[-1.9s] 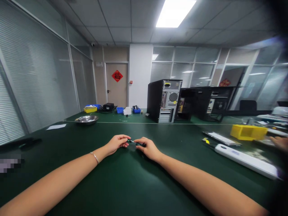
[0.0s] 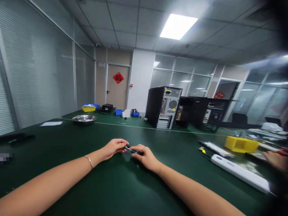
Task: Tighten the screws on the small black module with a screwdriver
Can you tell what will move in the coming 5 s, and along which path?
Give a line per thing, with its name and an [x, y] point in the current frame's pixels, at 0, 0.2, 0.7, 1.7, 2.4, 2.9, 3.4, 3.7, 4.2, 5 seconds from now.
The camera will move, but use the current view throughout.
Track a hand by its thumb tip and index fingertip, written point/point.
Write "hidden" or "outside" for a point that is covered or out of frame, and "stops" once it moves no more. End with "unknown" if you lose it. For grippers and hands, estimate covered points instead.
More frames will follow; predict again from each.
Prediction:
left hand: [128, 144]/[128, 145] [127, 143]/[128, 143] [128, 143]/[126, 143] [127, 146]/[127, 144] [127, 145]/[127, 142] [128, 146]/[127, 144] [128, 148]/[127, 146] [129, 149]/[128, 147] [127, 144]/[125, 141] [127, 145]/[131, 142]

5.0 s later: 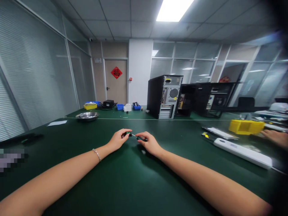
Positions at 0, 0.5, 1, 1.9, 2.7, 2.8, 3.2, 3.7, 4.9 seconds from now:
small black module: [130, 134] [131, 136] [128, 136] [131, 143] [132, 138] [134, 139] [134, 140] [135, 140] [130, 134]
left hand: [130, 136]/[133, 132] [130, 136]/[133, 134] [129, 135]/[131, 135] [136, 147]/[134, 141] [135, 144]/[134, 135] [136, 145]/[135, 136] [138, 146]/[135, 138] [137, 141]/[135, 137] [130, 132]/[131, 132]
right hand: [138, 141]/[135, 137] [138, 142]/[135, 137] [139, 141]/[136, 136] [141, 137]/[140, 133] [138, 138]/[139, 133] [138, 138]/[139, 133] [136, 141]/[138, 134] [136, 141]/[137, 135] [137, 137]/[135, 134]

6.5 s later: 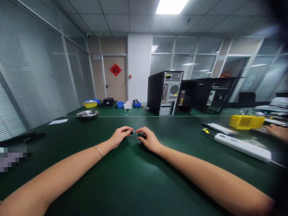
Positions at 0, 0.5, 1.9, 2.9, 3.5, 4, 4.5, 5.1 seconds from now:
left hand: [132, 131]/[133, 130] [132, 133]/[129, 129] [129, 133]/[130, 128] [130, 130]/[128, 128] [132, 132]/[130, 129] stops

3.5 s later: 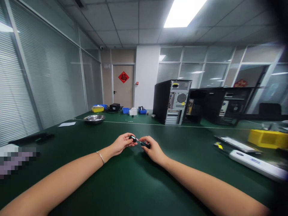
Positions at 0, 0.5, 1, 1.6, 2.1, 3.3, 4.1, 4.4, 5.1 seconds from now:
left hand: [135, 140]/[134, 137] [136, 139]/[135, 138] [136, 138]/[133, 136] [136, 138]/[134, 137] [132, 137]/[134, 134] [135, 144]/[137, 142] [134, 142]/[136, 141] [134, 142]/[132, 138] [131, 143]/[132, 138]

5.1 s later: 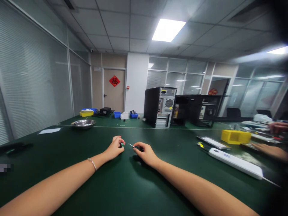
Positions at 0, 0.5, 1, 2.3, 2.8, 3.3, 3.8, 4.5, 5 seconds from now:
small black module: [122, 144] [125, 146] [127, 148] [132, 148] [132, 148] [133, 148] [131, 145] stops
left hand: [124, 148]/[125, 143] [129, 150]/[129, 146] [128, 153]/[130, 146] [134, 155]/[133, 146] [134, 155]/[133, 146] [135, 154]/[133, 146] [132, 146]/[132, 142] [131, 145]/[130, 142] [132, 147]/[133, 144]
right hand: [135, 149]/[133, 148] [135, 148]/[133, 148] [136, 154]/[134, 151] [134, 149]/[135, 147] [134, 149]/[136, 149] [134, 150]/[136, 149] [134, 148]/[134, 147] [136, 143]/[135, 150] [135, 147]/[135, 151]

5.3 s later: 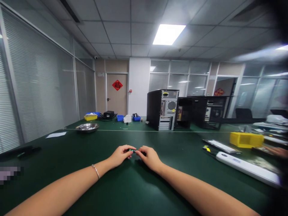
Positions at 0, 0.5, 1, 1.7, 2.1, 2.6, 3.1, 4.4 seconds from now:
left hand: [134, 152]/[136, 150] [135, 156]/[136, 154] [135, 154]/[136, 151] [132, 151]/[129, 146] [133, 150]/[134, 147] [134, 153]/[138, 148] [134, 153]/[137, 152] [135, 157]/[136, 157]

